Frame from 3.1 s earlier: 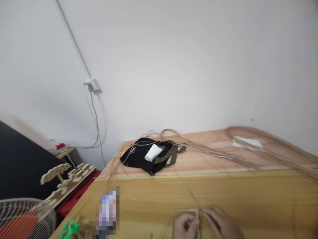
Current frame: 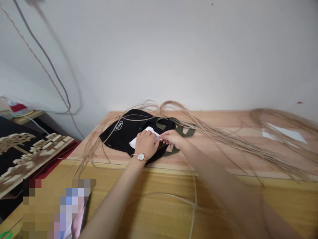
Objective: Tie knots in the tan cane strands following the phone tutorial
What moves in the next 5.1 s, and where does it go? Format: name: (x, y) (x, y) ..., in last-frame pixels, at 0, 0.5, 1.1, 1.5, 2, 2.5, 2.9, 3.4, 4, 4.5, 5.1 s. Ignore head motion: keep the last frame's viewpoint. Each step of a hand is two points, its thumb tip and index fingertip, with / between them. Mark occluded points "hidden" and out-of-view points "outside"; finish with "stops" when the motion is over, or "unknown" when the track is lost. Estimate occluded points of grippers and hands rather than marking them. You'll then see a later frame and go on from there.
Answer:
knotted tan cane strands: (195, 205) (195, 205) (195, 205) (195, 205) (195, 205) (203, 233) outside outside outside outside outside
small white paper scrap: hidden (160, 137) (161, 139) (160, 139) (166, 141) (214, 200) outside outside outside outside outside
right hand: (159, 137)/(159, 139) (159, 138)/(159, 140) (162, 140)/(160, 141) (160, 140)/(159, 142) (166, 143)/(165, 144) (215, 201)/(211, 201) outside outside outside outside outside

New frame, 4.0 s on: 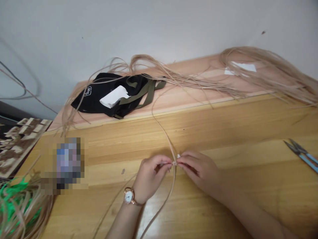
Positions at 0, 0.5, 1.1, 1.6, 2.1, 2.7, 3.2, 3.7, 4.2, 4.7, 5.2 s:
knotted tan cane strands: (175, 163) (175, 162) (174, 163) (174, 163) (175, 163) (173, 161) (173, 162) (173, 162) (173, 162) (173, 161) (168, 162)
small white paper scrap: (179, 157) (179, 156) (178, 157) (178, 157) (181, 156) (186, 156) (176, 169) (182, 164) (178, 165) (180, 163) (178, 160)
left hand: (171, 166)/(172, 165) (169, 165)/(172, 161) (168, 164)/(172, 167) (169, 164)/(174, 166) (170, 164)/(174, 164) (170, 163)/(173, 160) (173, 165)/(172, 161) (172, 164)/(173, 160) (172, 164)/(173, 161) (170, 165)/(172, 157) (180, 170)/(177, 160)
right hand: (182, 164)/(177, 165) (181, 163)/(176, 164) (181, 163)/(175, 164) (182, 165)/(175, 165) (183, 164)/(177, 162) (190, 160)/(183, 153) (177, 167)/(179, 158) (182, 164)/(181, 162) (179, 167)/(180, 155) (180, 166)/(178, 157) (179, 164)/(179, 155)

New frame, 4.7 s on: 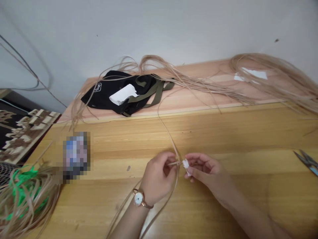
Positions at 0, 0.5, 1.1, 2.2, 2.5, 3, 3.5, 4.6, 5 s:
knotted tan cane strands: (178, 163) (174, 163) (173, 163) (173, 163) (172, 163) (173, 163) (172, 162) (171, 161) (174, 163)
small white paper scrap: (186, 165) (186, 161) (189, 169) (186, 170) (190, 172) (189, 174) (186, 170) (186, 168) (184, 167)
left hand: (176, 166)/(178, 158) (187, 171)/(184, 162) (184, 168)/(185, 166) (183, 167)/(184, 171) (183, 166)/(180, 171) (181, 166)/(178, 176) (183, 168)/(184, 170) (164, 156)/(168, 161) (172, 166)/(176, 166)
right hand: (187, 167)/(185, 159) (187, 166)/(186, 156) (187, 169)/(185, 165) (188, 168)/(186, 173) (185, 175)/(183, 172) (186, 174)/(184, 177) (187, 169)/(186, 175) (188, 168)/(186, 171) (186, 168)/(184, 171)

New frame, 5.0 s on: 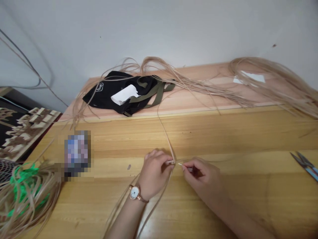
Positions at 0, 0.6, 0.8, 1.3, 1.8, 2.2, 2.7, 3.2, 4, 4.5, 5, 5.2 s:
knotted tan cane strands: (174, 162) (182, 164) (182, 164) (184, 165) (182, 164) (182, 163) (183, 165) (184, 165) (185, 166) (185, 166) stops
left hand: (173, 166)/(176, 165) (181, 168)/(183, 170) (181, 168)/(184, 165) (182, 168)/(185, 167) (182, 166)/(184, 167) (180, 166)/(184, 166) (181, 166)/(184, 165) (181, 167)/(186, 166) (182, 169)/(186, 168) (183, 170)/(186, 168) (184, 170)/(185, 168) (185, 170)/(186, 168)
right hand: (186, 167)/(184, 170) (189, 171)/(189, 177) (189, 172)/(189, 177) (189, 171)/(189, 177) (191, 166)/(189, 169) (185, 165)/(182, 164) (190, 173)/(190, 176) (188, 171)/(190, 176) (188, 172)/(191, 177) (188, 172)/(190, 177) (190, 172)/(190, 175) (191, 173)/(191, 176)

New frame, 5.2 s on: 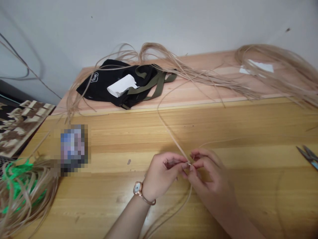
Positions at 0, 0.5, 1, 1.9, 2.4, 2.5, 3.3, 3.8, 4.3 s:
small white paper scrap: (191, 166) (190, 166) (190, 167) (191, 167) (194, 169) (193, 168) (191, 165) (194, 171) (194, 181)
left hand: (188, 165)/(189, 163) (186, 166)/(188, 163) (187, 164)/(187, 162) (187, 166)/(191, 161) (186, 165)/(190, 161) (187, 165)/(190, 161) (187, 165)/(189, 160) (188, 167)/(191, 162) (190, 175)/(189, 155)
right hand: (194, 168)/(194, 171) (193, 168)/(192, 172) (194, 170)/(192, 167) (191, 168)/(192, 172) (192, 168)/(191, 169) (192, 167)/(190, 169) (192, 165)/(190, 167) (196, 161)/(192, 161) (192, 168)/(190, 172)

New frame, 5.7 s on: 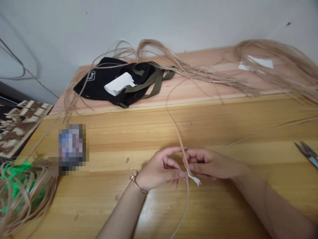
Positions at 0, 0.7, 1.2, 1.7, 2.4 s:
knotted tan cane strands: (187, 169) (184, 167) (184, 162) (185, 159) (183, 157)
small white paper scrap: (195, 179) (190, 173) (189, 168) (191, 167) (188, 165)
left hand: (187, 176)/(186, 150) (182, 169)/(181, 160) (184, 165)/(186, 162) (185, 164)/(189, 163) (184, 163)/(184, 163)
right hand: (188, 166)/(187, 169) (191, 168)/(193, 172) (188, 162)/(189, 166) (185, 153)/(182, 159) (183, 150)/(183, 153)

